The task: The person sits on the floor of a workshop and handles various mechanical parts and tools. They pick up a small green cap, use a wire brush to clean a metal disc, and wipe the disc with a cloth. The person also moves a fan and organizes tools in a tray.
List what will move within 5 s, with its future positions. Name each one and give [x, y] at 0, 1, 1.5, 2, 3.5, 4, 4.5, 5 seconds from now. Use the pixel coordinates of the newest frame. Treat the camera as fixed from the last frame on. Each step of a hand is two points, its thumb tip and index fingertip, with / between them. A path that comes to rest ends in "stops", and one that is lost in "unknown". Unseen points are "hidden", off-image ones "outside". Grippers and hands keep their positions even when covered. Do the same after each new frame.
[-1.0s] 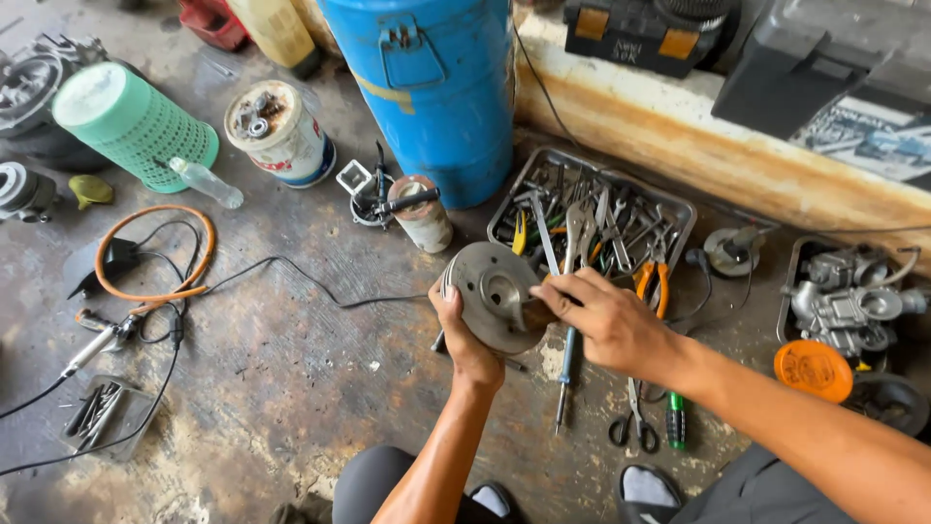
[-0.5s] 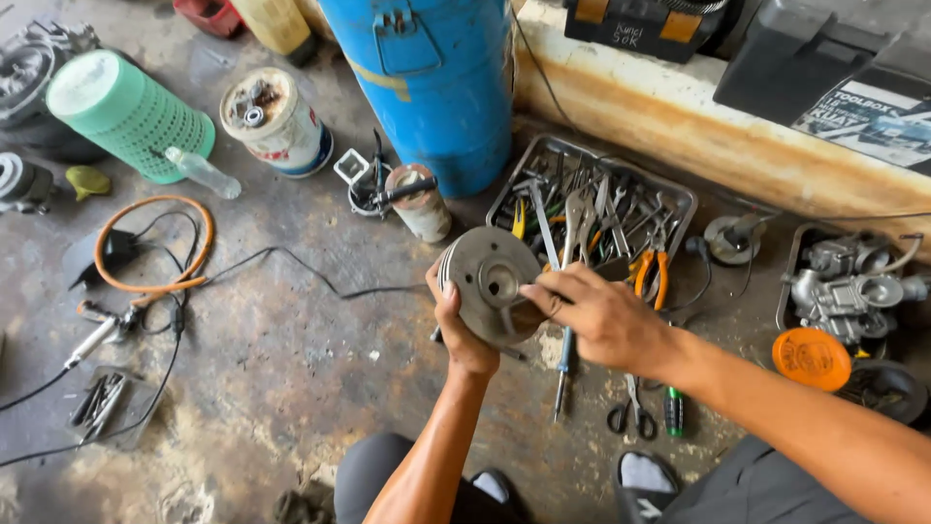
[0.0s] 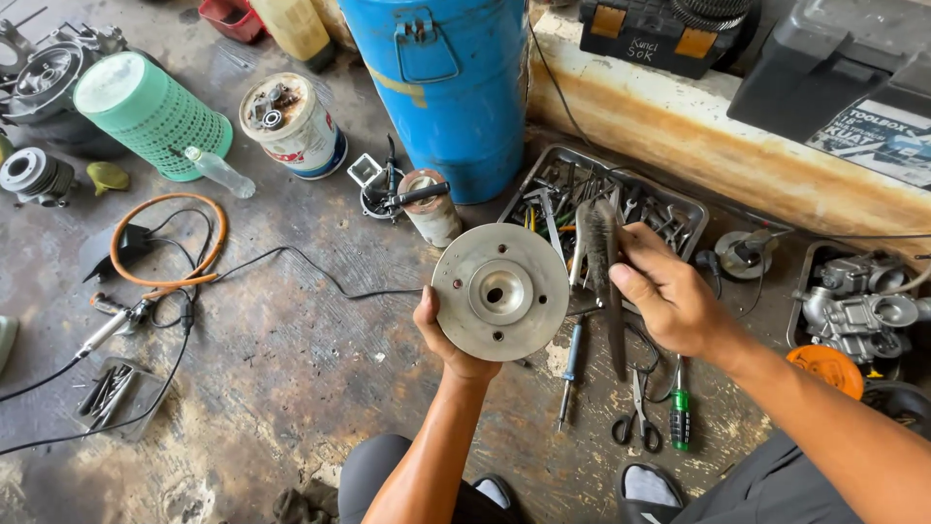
round finned metal cylinder head: [499, 291] [471, 281] [491, 277] [500, 273] [488, 268] [493, 270] [491, 276] [505, 280]
flat dark metal file: [612, 291] [519, 424] [520, 399] stops
left hand: [417, 294]/[461, 264] [424, 277]/[431, 234] [433, 281]/[439, 239] [456, 272]/[458, 229] [475, 289]/[439, 233] [490, 298]/[446, 234] [445, 303]/[435, 236] [445, 292]/[450, 236]
right hand: [616, 273]/[591, 257] [488, 401]/[500, 383] [536, 321]/[525, 313] [525, 324]/[517, 316] [528, 321]/[520, 314] [525, 316]/[527, 315] [582, 275]/[574, 294] [546, 332]/[529, 328]

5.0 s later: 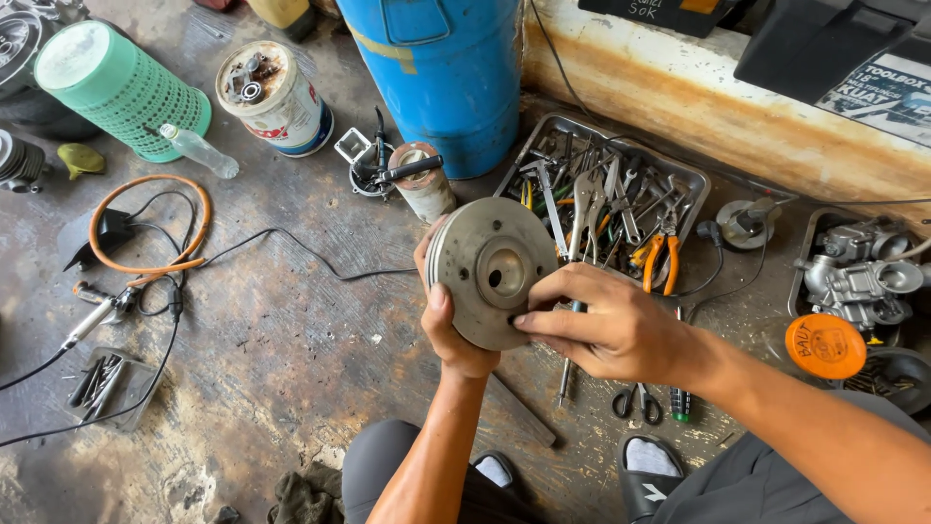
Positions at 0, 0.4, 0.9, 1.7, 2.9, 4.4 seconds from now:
round finned metal cylinder head: [493, 274] [523, 290] [525, 288] [508, 277] [517, 281] [529, 301]
left hand: [429, 290]/[432, 227] [492, 268]/[494, 233] [474, 262]/[501, 237] [437, 253]/[491, 234] [445, 253]/[497, 232] [476, 262]/[511, 248]
right hand: [538, 332]/[520, 328] [529, 336]/[530, 335] [544, 317]/[545, 320] [533, 326]/[523, 321] [549, 333]/[539, 333] [559, 395]/[553, 385]

